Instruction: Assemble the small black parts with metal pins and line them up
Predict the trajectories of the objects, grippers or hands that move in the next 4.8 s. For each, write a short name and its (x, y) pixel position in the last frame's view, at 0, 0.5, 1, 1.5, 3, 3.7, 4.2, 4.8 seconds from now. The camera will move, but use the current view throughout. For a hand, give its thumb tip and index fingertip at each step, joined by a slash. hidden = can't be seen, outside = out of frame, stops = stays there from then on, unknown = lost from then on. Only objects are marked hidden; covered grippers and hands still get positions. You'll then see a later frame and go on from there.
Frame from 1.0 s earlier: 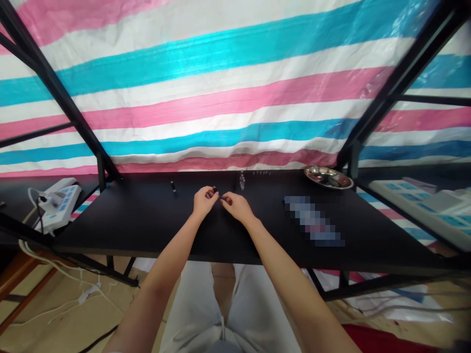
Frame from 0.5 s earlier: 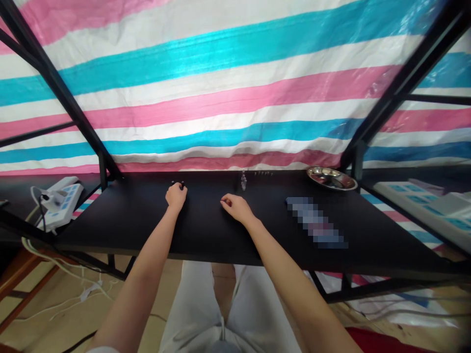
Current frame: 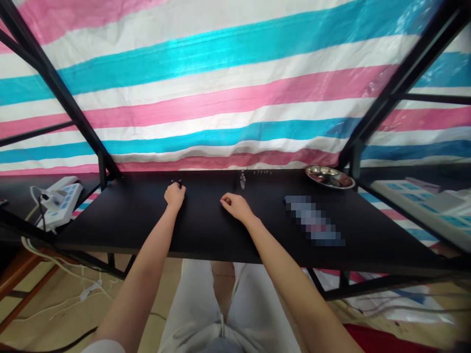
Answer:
small black cylindrical part: hidden hidden (230, 183) (231, 182) (216, 186) (222, 188) (216, 188) (191, 181)
left hand: (183, 187)/(181, 187) (217, 193)/(218, 183) (234, 187)/(231, 182) (233, 182)/(232, 183) (212, 185)/(213, 186) (220, 189)/(217, 187) (224, 193)/(222, 194) (195, 185)/(193, 184)
right hand: (222, 202)/(221, 202) (237, 196)/(239, 192) (236, 196)/(239, 189) (235, 195)/(238, 188) (235, 186)/(235, 186) (228, 189)/(228, 190) (225, 191)/(226, 193) (224, 191)/(226, 192)

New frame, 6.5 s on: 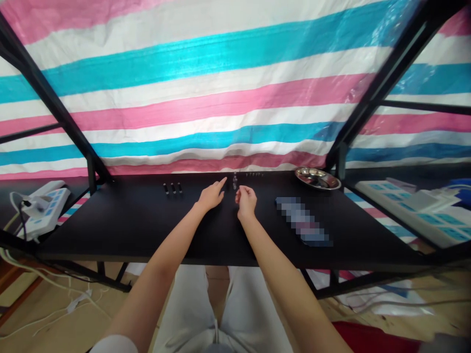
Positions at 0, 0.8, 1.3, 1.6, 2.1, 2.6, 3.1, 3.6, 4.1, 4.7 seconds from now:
silver metal pin: hidden hidden hidden (235, 185) (234, 187) (220, 192) stops
left hand: (224, 193)/(227, 178) (223, 189)/(222, 187) (218, 193)/(215, 191) (224, 197)/(219, 194) (215, 188)/(210, 189) (212, 187)/(207, 189) (216, 189)/(211, 190) (217, 191)/(212, 191) (215, 188)/(210, 189) (212, 188)/(210, 190)
right hand: (240, 185)/(241, 189) (240, 189)/(241, 187) (234, 190)/(237, 188) (233, 189)/(236, 188) (233, 191)/(234, 191) (223, 196)/(223, 197) (223, 197)/(224, 199) (220, 196)/(220, 198) stops

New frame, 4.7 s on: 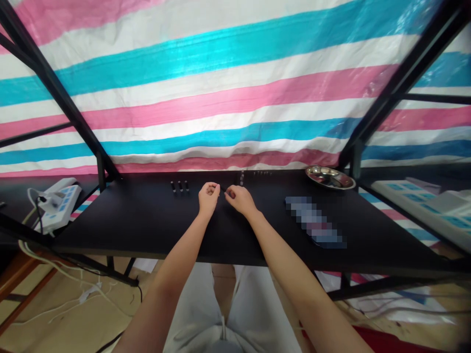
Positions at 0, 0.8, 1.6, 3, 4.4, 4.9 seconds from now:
small black cylindrical part: (222, 188) (223, 188) (222, 187) (222, 188) (192, 184) (192, 185)
left hand: (220, 186)/(218, 187) (224, 189)/(221, 188) (224, 188)/(220, 187) (225, 194)/(223, 192) (195, 189)/(192, 191) (225, 191)/(230, 178)
right hand: (227, 194)/(227, 196) (226, 194)/(229, 197) (227, 194)/(230, 198) (225, 195)/(226, 195) (224, 196)/(224, 197) (241, 191)/(241, 187)

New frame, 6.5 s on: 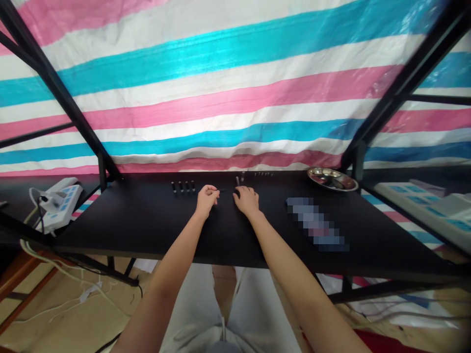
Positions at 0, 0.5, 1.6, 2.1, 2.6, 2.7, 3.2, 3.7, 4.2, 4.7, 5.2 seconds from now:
small black cylindrical part: (219, 190) (219, 189) (221, 185) (220, 186) (221, 186) (221, 186) (223, 187) (221, 187) (221, 186) (215, 187) (200, 183)
silver metal pin: (238, 181) (235, 180) (228, 185) (227, 186) (227, 187) (227, 187) hidden hidden hidden hidden hidden
left hand: (220, 191)/(216, 190) (218, 189)/(215, 186) (218, 186)/(216, 185) (215, 185)/(214, 187) (217, 186)/(216, 186) (218, 186)/(217, 186) (221, 188)/(220, 186) (218, 185)/(218, 186) (222, 188)/(218, 188) (222, 190)/(218, 191) (204, 187)/(203, 187)
right hand: (235, 193)/(235, 188) (239, 185)/(238, 183) (232, 184)/(233, 185) (231, 185)/(231, 185) (230, 186)/(230, 186) (230, 186)/(230, 186) (229, 188)/(229, 188) (227, 187)/(229, 190) (226, 188)/(228, 190) stops

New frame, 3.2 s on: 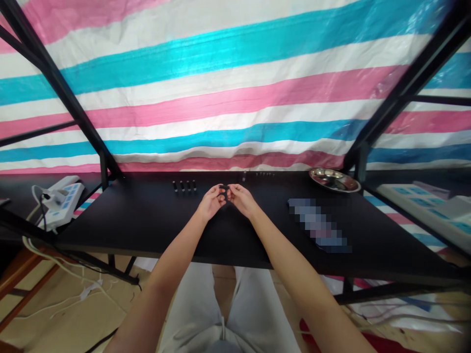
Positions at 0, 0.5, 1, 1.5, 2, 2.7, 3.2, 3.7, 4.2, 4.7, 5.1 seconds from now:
small black cylindrical part: (224, 186) (223, 186) (222, 186) (217, 187) (202, 182) stops
small black cylindrical part: hidden hidden hidden hidden hidden hidden hidden hidden (231, 179) (217, 183) (222, 185)
left hand: (222, 188)/(222, 186) (219, 185)/(219, 186) (223, 188)/(219, 187) (224, 190)/(220, 190) (205, 187)/(204, 187) (203, 188)/(201, 189) (222, 189)/(221, 186) (237, 182)/(241, 171) (234, 181)/(233, 178) (220, 185)/(214, 185) (222, 185)/(219, 189)
right hand: (230, 187)/(230, 187) (229, 187)/(230, 190) (228, 188)/(230, 190) (225, 189)/(226, 190) (227, 189)/(227, 188) (226, 188)/(226, 191) (240, 181)/(239, 183) (249, 178)/(249, 180) (251, 180)/(250, 179) (242, 183)/(245, 181) (239, 181)/(240, 182)

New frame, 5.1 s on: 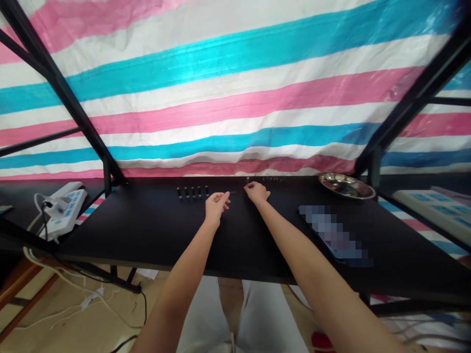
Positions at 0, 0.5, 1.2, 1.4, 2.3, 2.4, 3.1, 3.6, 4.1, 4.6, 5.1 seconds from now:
small black cylindrical part: (230, 192) (230, 194) (233, 199) (233, 200) (234, 201) (234, 201) (234, 200) (233, 199) (216, 189) stops
silver metal pin: (247, 185) (237, 196) (237, 202) (236, 202) hidden hidden hidden hidden hidden hidden hidden
left hand: (229, 193)/(226, 196) (228, 193)/(224, 193) (237, 199)/(231, 197) (233, 196)/(229, 196) (236, 203)/(235, 201) (235, 203)/(234, 201) (232, 195)/(233, 198) (230, 197)/(231, 198) (215, 185)/(217, 187) stops
right hand: (245, 187)/(246, 188) (242, 203)/(242, 204) (239, 204)/(240, 205) (238, 203)/(240, 205) (236, 203)/(239, 206) (236, 203)/(239, 207) (236, 205)/(237, 206) (234, 204)/(236, 206) stops

